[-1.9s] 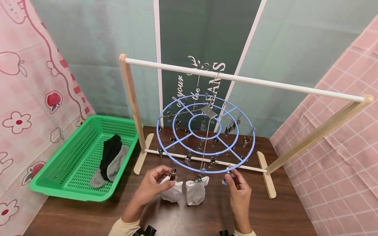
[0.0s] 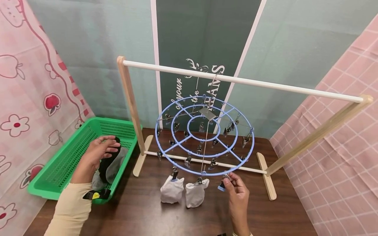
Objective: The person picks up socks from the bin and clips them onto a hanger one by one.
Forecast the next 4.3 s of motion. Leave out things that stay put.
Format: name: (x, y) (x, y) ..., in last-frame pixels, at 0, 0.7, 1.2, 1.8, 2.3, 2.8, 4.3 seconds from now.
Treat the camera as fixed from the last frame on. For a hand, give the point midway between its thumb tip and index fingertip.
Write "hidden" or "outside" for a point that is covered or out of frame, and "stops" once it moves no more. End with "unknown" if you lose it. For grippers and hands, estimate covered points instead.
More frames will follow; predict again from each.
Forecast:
left hand: (117, 139) (111, 138) (116, 142) (117, 146) (117, 148) (116, 151) (114, 146)

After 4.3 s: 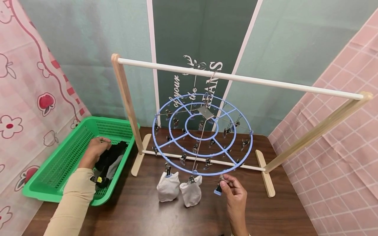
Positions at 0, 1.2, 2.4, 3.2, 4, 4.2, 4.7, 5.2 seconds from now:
black sock: (108, 157) (108, 155) (106, 147) (113, 163) (134, 189) (139, 194) (155, 197) (164, 197)
left hand: (111, 146) (110, 142) (101, 134) (115, 146) (145, 171) (152, 176) (165, 180) (172, 184)
right hand: (227, 181) (224, 182) (223, 183) (224, 188) (219, 193) (218, 193) (214, 194) (214, 192)

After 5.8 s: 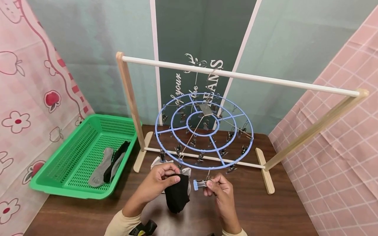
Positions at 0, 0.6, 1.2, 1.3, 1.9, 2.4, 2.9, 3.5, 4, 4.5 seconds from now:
black sock: (177, 193) (182, 193) (183, 194) (183, 194) (183, 192) (189, 195) (193, 193) (196, 190) stops
black sock: (116, 159) (116, 159) (116, 159) (116, 159) (116, 159) (116, 159) (116, 159) (116, 159) (116, 159) (125, 152)
left hand: (183, 179) (188, 178) (191, 178) (192, 179) (190, 180) (182, 184) (156, 167) (123, 146) (120, 143) (125, 142)
right hand: (214, 186) (213, 186) (211, 186) (212, 186) (210, 187) (208, 186) (208, 185) (208, 182) stops

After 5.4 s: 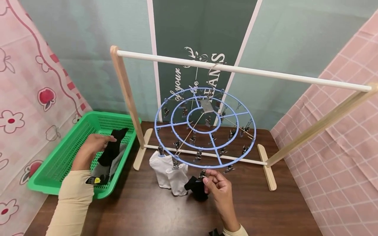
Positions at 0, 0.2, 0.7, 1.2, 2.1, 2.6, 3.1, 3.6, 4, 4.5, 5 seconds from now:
black sock: (112, 149) (112, 147) (118, 154) (121, 167) (118, 189) (129, 197) (136, 200) (138, 201) (140, 201) (143, 204) (147, 202)
left hand: (117, 139) (118, 139) (124, 138) (131, 153) (136, 163) (143, 168) (149, 179) (153, 182) (155, 184) (156, 184) (159, 184)
right hand: (209, 178) (209, 178) (208, 178) (211, 175) (244, 174) (239, 171) (237, 173) (235, 174) (232, 177) (225, 179) (216, 181)

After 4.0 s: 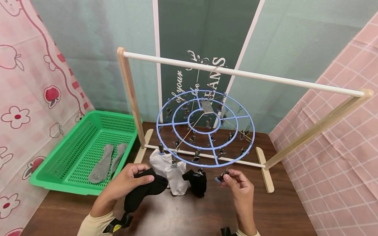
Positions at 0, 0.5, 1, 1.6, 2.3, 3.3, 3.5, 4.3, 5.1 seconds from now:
black sock: (144, 188) (147, 191) (149, 191) (154, 191) (161, 194) (165, 197) (166, 198) (171, 200) (176, 200)
left hand: (155, 181) (156, 181) (159, 182) (163, 182) (171, 186) (177, 191) (178, 192) (184, 193) (188, 191)
right hand: (230, 177) (224, 179) (214, 181) (205, 182) (198, 182) (195, 183) (195, 183) (199, 182) (201, 184)

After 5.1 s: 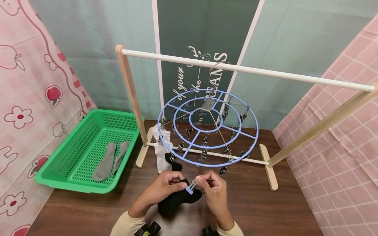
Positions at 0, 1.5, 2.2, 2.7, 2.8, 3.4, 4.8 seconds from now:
black sock: (177, 199) (180, 200) (183, 202) (183, 201) (183, 201) (182, 199) (188, 183)
left hand: (189, 189) (190, 192) (193, 193) (193, 192) (194, 192) (193, 190) (112, 141)
right hand: (203, 182) (202, 180) (201, 181) (203, 181) (202, 181) (202, 181) (211, 176)

